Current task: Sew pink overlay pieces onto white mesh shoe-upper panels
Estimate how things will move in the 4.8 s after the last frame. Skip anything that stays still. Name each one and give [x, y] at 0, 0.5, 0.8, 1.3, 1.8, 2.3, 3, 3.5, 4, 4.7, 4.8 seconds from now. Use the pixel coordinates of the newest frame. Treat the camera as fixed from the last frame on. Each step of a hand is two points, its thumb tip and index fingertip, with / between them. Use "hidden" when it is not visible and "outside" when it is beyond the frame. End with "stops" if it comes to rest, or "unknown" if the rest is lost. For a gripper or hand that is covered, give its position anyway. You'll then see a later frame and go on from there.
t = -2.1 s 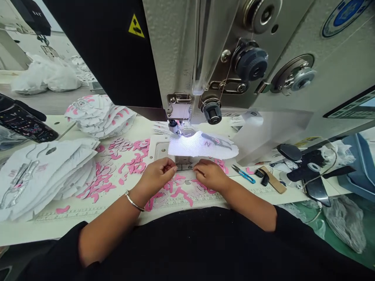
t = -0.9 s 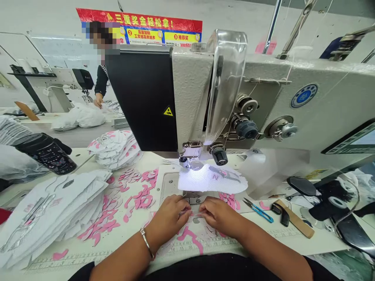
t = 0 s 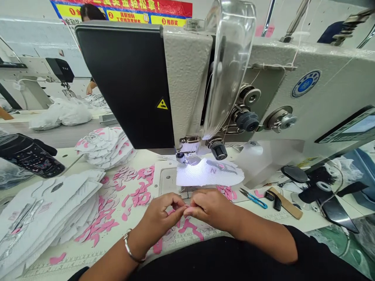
white mesh shoe-upper panel: [209, 173] [202, 172] [202, 173] [201, 173] [201, 173] [198, 171] [194, 171] stops
curved pink overlay piece: [186, 208] [180, 169] [181, 169] [187, 174] [187, 175] [186, 169] hidden hidden hidden hidden hidden
left hand: [184, 205]/[181, 208] [181, 173]/[174, 171] [185, 172]/[177, 172] [187, 172]/[183, 173] [188, 173]/[183, 176] [188, 172]/[182, 173] [189, 169]/[185, 163] stops
right hand: [186, 213]/[195, 211] [198, 187]/[196, 179] [199, 187]/[196, 178] [200, 187]/[196, 179] [201, 186]/[196, 179] [202, 182]/[190, 178] [208, 178]/[192, 180] [208, 175]/[192, 175] [208, 173]/[195, 175] stops

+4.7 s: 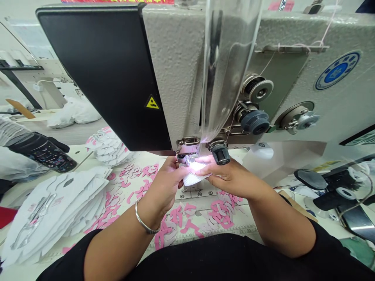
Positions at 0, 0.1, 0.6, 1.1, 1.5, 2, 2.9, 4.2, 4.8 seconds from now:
white mesh shoe-upper panel: [195, 172] [195, 172] [195, 170] [195, 168] [196, 168] [196, 168] [196, 165] [188, 185] [189, 183]
curved pink overlay piece: hidden hidden hidden hidden hidden hidden hidden [172, 192] [174, 207]
left hand: [192, 168]/[186, 164] [192, 167]/[186, 164] [190, 167]/[184, 164] [188, 167]/[185, 163] [188, 167]/[186, 161] [188, 167]/[185, 163] [186, 164]/[183, 167] [165, 178]/[172, 178] [168, 172]/[171, 176]
right hand: [210, 175]/[197, 177] [209, 175]/[197, 177] [209, 174]/[196, 174] [209, 179]/[191, 174] [209, 181]/[190, 173] [205, 183]/[188, 170] [202, 177]/[194, 167] [211, 181]/[193, 178] [202, 186]/[197, 176]

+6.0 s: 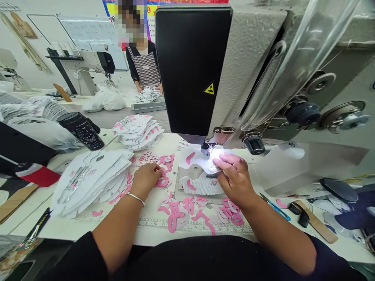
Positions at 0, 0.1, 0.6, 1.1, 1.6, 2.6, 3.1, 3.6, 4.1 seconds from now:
white mesh shoe-upper panel: [205, 169] [204, 169] [204, 168] [204, 169] [205, 168] [212, 172] [213, 171] [213, 173] [212, 174]
curved pink overlay piece: [191, 185] [191, 185] [190, 184] [190, 185] [191, 185] [198, 186] [203, 187] [204, 189] [205, 190]
left hand: [161, 172]/[160, 173] [162, 171]/[160, 174] [150, 163]/[151, 160] [154, 161]/[153, 162] [146, 161]/[147, 159] [200, 162]/[195, 163] [205, 158]/[202, 160] [207, 160]/[203, 161] [207, 161]/[201, 165]
right hand: [221, 169]/[215, 161] [221, 170]/[215, 161] [220, 171]/[215, 162] [220, 172]/[215, 162] [220, 171]/[215, 162] [221, 170]/[217, 167] [224, 169]/[217, 169] [223, 170]/[217, 169] [220, 172]/[211, 169]

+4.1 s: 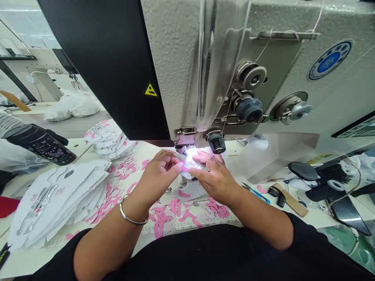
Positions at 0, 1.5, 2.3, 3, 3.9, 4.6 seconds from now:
white mesh shoe-upper panel: [191, 176] [190, 176] [190, 177] [193, 171] [193, 166] [192, 165]
curved pink overlay piece: [184, 194] [182, 195] [181, 197] [198, 194] [205, 188] [203, 188]
small pink overlay piece: [184, 169] [183, 167] [184, 166] [186, 161] [188, 159] [188, 157]
left hand: [183, 163]/[179, 167] [184, 162]/[177, 165] [185, 162]/[178, 167] [190, 160]/[190, 160] [191, 159]/[190, 155] [189, 160]/[188, 155]
right hand: [199, 172]/[189, 171] [201, 173]/[186, 171] [199, 172]/[187, 171] [204, 159]/[192, 165] stops

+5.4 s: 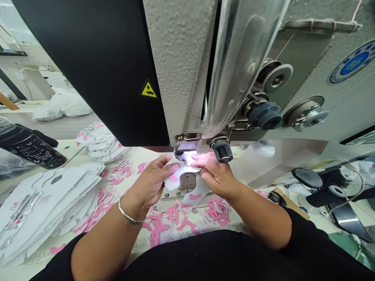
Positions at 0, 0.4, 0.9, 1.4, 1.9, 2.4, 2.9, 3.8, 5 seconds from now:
white mesh shoe-upper panel: [189, 171] [188, 170] [187, 169] [194, 163] [193, 173] [191, 185] [187, 189] [186, 187] [189, 189]
curved pink overlay piece: [195, 197] [194, 195] [193, 195] [181, 189] [175, 189] [172, 191] hidden hidden [163, 200]
left hand: [180, 165]/[177, 162] [180, 163]/[173, 165] [179, 162]/[173, 163] [174, 159]/[169, 165] [184, 164]/[183, 170] [186, 165]/[185, 171] [184, 164]/[183, 165] [180, 162]/[178, 170] [182, 180]/[175, 184]
right hand: [203, 169]/[192, 169] [202, 169]/[191, 166] [203, 168]/[191, 166] [196, 177]/[187, 166] [192, 182]/[187, 167] [198, 177]/[187, 166] [194, 176]/[187, 165] [195, 173]/[192, 167] [198, 168]/[195, 164]

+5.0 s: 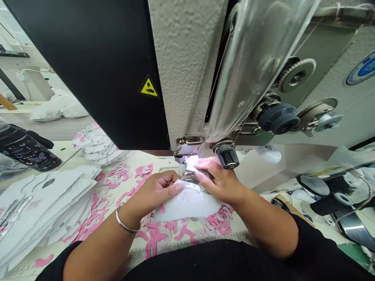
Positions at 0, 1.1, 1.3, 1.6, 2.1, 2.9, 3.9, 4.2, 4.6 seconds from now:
white mesh shoe-upper panel: [189, 195] [188, 178] [187, 177] [188, 175] [196, 166] [196, 166] [191, 176] [191, 178] [190, 181]
curved pink overlay piece: [162, 208] [174, 185] [174, 183] [174, 182] [174, 172] [174, 172] hidden hidden hidden
left hand: [182, 186]/[174, 190] [179, 173]/[177, 170] [178, 172]/[175, 169] [178, 173]/[176, 168] [127, 190]/[127, 188] [145, 188]/[142, 189] [185, 170]/[180, 171] [187, 171]/[181, 174] [186, 174]/[180, 177]
right hand: [199, 173]/[196, 169] [201, 169]/[196, 165] [200, 168]/[195, 163] [201, 168]/[194, 161] [234, 188]/[230, 179] [229, 191]/[221, 189] [200, 186]/[195, 179] [202, 185]/[195, 181] [201, 188]/[194, 187]

